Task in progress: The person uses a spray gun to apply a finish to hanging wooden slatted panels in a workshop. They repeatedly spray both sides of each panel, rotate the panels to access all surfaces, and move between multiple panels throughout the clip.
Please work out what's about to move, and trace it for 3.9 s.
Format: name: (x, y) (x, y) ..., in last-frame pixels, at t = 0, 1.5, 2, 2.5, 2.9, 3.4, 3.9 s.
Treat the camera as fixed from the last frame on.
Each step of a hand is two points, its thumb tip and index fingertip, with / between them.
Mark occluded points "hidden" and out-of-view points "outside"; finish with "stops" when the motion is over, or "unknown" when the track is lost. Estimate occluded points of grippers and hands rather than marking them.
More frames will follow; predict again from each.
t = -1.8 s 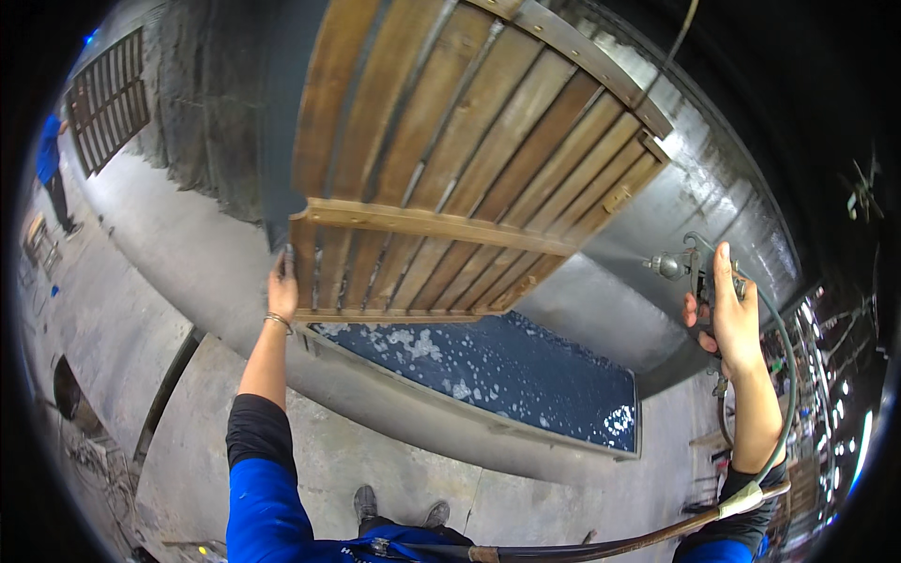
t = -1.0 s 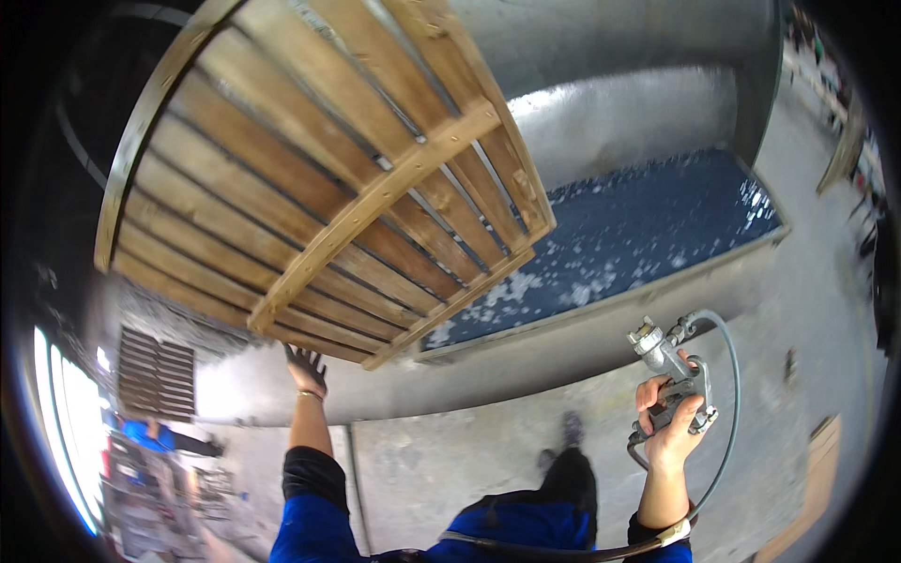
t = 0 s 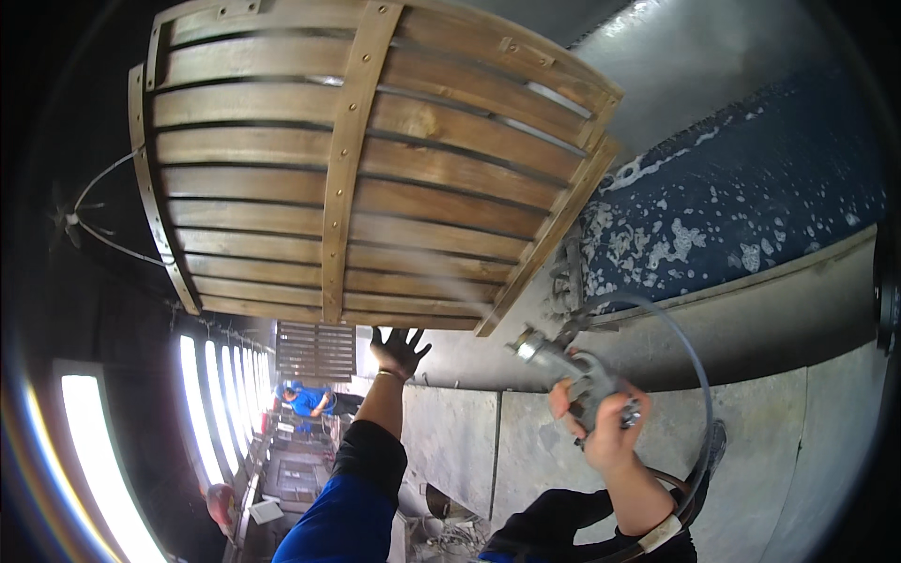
metal spray gun: (577, 373) (478, 445) (517, 488) (415, 522) (59, 410) (483, 489) (433, 420)
wooden slatted panel: (359, 169) (265, 320) (257, 312) (246, 298) stops
left hand: (373, 324)/(403, 317) (371, 331)/(382, 319) (364, 324)/(380, 318) (498, 450)/(496, 451) (524, 476)/(516, 475) (513, 511)/(506, 510) (516, 504)/(513, 503)
right hand: (617, 397)/(567, 355) (471, 451)/(483, 463) (505, 483)/(520, 482) (394, 539)/(457, 536) unknown

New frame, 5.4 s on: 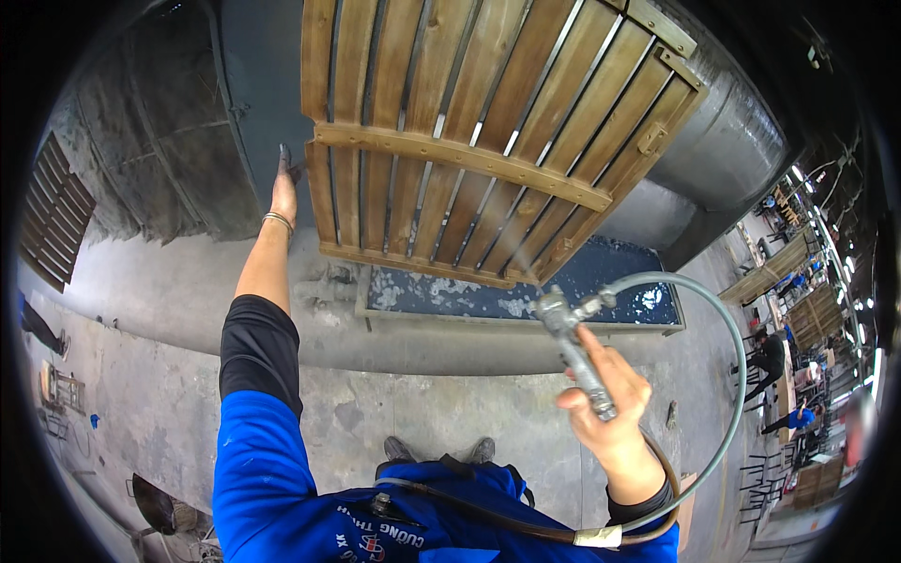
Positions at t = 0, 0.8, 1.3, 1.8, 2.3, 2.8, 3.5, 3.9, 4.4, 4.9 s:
metal spray gun: (574, 345) (462, 392) (441, 419) (720, 358) (757, 281) (652, 260) (739, 196) (649, 293) (701, 276) (768, 259)
wooden slatted panel: (472, 134) (446, 143) (429, 148) (422, 145) (422, 132) (409, 114) (416, 100) (433, 113) (441, 114) (458, 116)
left hand: (283, 147)/(289, 153) (253, 183)/(266, 183) (235, 204)/(257, 202) (234, 217)/(257, 214) (230, 208)/(254, 205) (226, 189)/(243, 189) (226, 177)/(239, 175) (230, 173)/(244, 173) (232, 171)/(245, 172) (238, 175)/(246, 172)
right hand: (536, 395)/(576, 332) (449, 421)/(466, 365) (436, 454)/(444, 389) (568, 502)/(736, 274) (638, 438)/(763, 212) (592, 350)/(657, 213) (685, 276)/(741, 171) (626, 340)/(657, 261) (665, 325)/(704, 250) (730, 308)/(769, 243)

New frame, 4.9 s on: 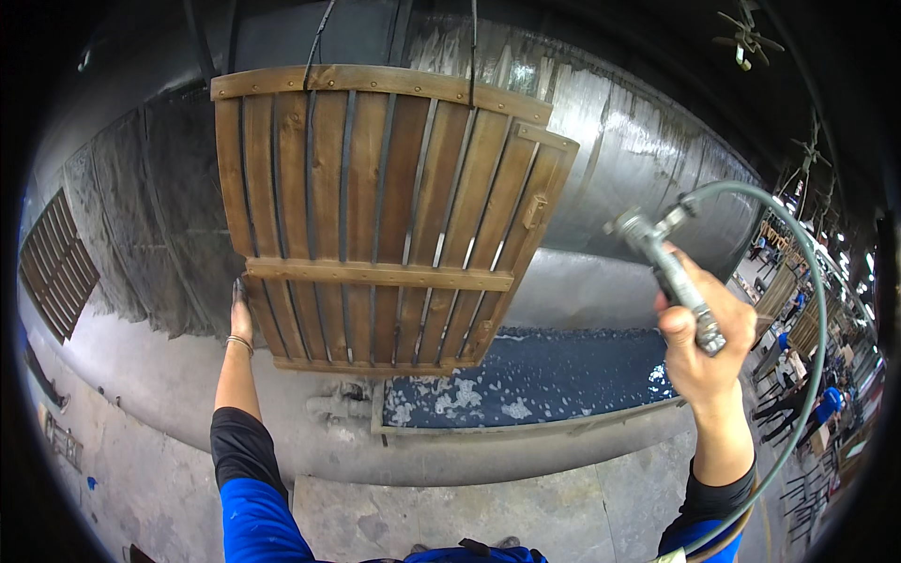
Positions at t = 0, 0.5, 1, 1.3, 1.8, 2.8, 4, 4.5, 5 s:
metal spray gun: (664, 267) (667, 281) (626, 334) (706, 261) (561, 122) (639, 161) (640, 406) (629, 510) (647, 552)
wooden slatted panel: (380, 228) (371, 228) (366, 229) (365, 228) (361, 236) (331, 227) (360, 212) (323, 239) (323, 239)
left hand: (237, 280)/(245, 279) (231, 283)/(237, 282) (228, 284)/(236, 284) (227, 286)/(235, 287) (226, 300)/(230, 302) (245, 347)/(235, 335) (443, 405)/(447, 401) (491, 485)/(487, 487) (660, 550)/(677, 539)
right hand: (630, 331)/(667, 253) (643, 330)/(666, 273) (616, 352)/(628, 325) (694, 289)/(702, 250) (618, 163)/(559, 185) (658, 167)/(628, 197) (667, 408)/(637, 434) (631, 507)/(620, 525) (631, 552)/(629, 550)

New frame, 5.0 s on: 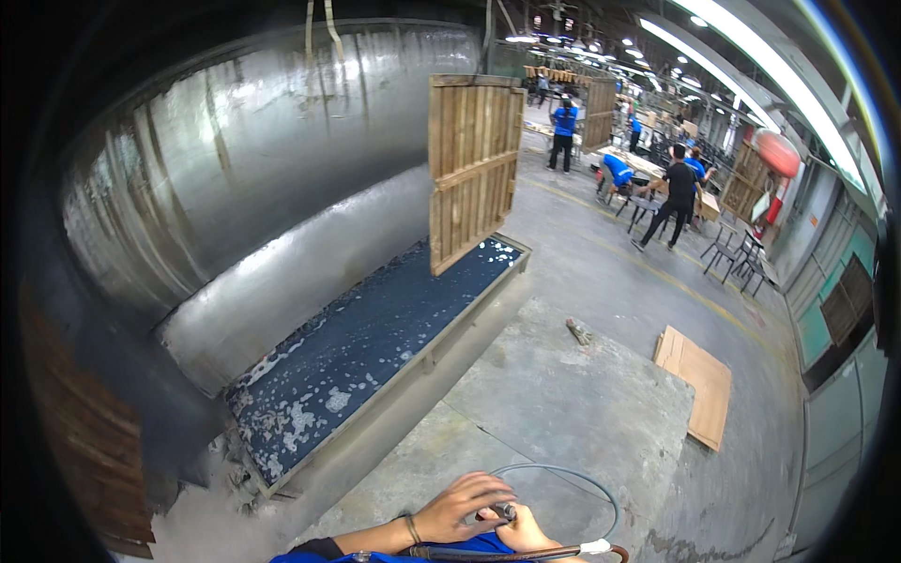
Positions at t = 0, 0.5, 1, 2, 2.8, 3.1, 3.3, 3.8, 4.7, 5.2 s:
metal spray gun: (493, 514) (570, 481) (610, 394) (630, 287) (580, 272) (581, 271) (605, 296) (669, 347) (684, 394) (665, 396)
wooden slatted panel: (473, 166) (473, 166) (473, 166) (473, 166) (473, 166) (448, 178) (447, 180) (578, 205) (622, 240) (613, 233)
left hand: (496, 515)/(508, 497) (573, 479)/(592, 474) (617, 393)/(625, 393) (537, 274)/(541, 293) (454, 276)/(454, 281) (394, 249)/(386, 249) (392, 267)/(387, 266) (537, 273)/(527, 266) (695, 220)/(687, 219) (709, 220)/(689, 217)
right hand: (484, 513)/(483, 510) (553, 482)/(550, 484) (597, 395)/(594, 400) (634, 287)/(626, 291) (586, 269)/(586, 281) (589, 266)/(584, 281) (613, 290)/(603, 308) (678, 343)/(663, 358) (694, 394)/(679, 403) (673, 395)/(660, 401)

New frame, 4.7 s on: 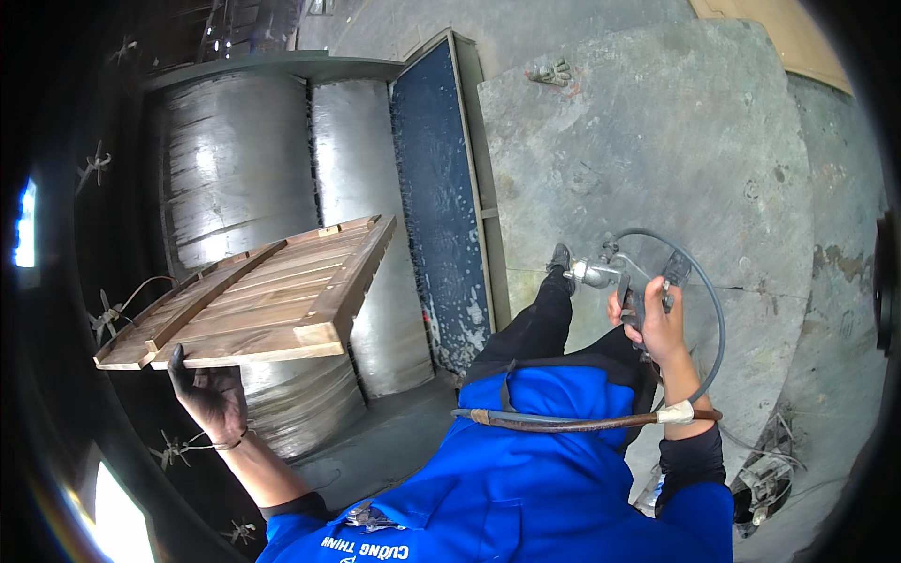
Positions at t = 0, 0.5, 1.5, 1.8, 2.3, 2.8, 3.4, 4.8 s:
metal spray gun: (619, 286) (600, 274) (633, 299) (526, 236) (384, 231) (375, 250) (379, 283) (248, 209)
wooden slatted panel: (253, 298) (251, 297) (264, 297) (265, 308) (267, 325) (248, 328) stops
left hand: (175, 354)/(181, 339) (162, 361)/(177, 345) (324, 293)/(322, 294) (339, 305)/(336, 310) (345, 344)/(345, 342) (350, 297)/(337, 291) (371, 303)/(361, 288) (327, 351)/(311, 355)
right hand: (655, 272)/(618, 305) (625, 254)/(598, 284) (650, 301)/(634, 323) (524, 241)/(530, 241) (376, 234)/(394, 237) (371, 254)/(386, 256) (393, 289)/(392, 277) (239, 212)/(255, 203)

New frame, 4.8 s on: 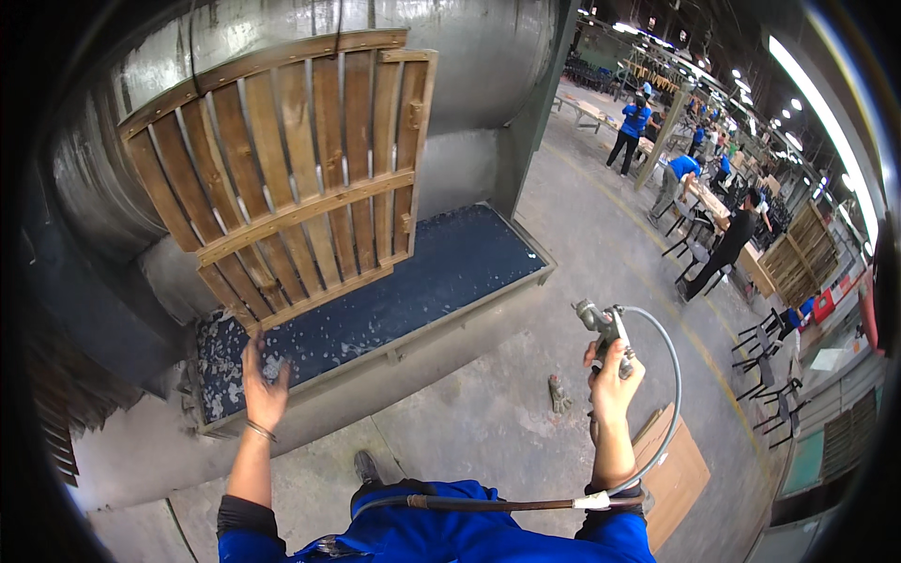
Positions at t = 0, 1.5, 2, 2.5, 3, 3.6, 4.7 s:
metal spray gun: (605, 332) (353, 133) (335, 388) (341, 510) (231, 480) (238, 458) (297, 432)
wooden slatted panel: (296, 183) (283, 192) (261, 211) (231, 238) (229, 259) (235, 257) (237, 232)
left hand: (285, 365)/(259, 331) (188, 306)/(195, 302) (176, 320)/(192, 323) (141, 317)/(162, 315) (134, 313)/(156, 311) stops
right hand: (618, 336)/(599, 328) (336, 68)/(375, 147) (303, 443)/(374, 345) (348, 550)/(360, 492) (218, 532)/(238, 467) (219, 505)/(245, 438) (287, 458)/(317, 425)

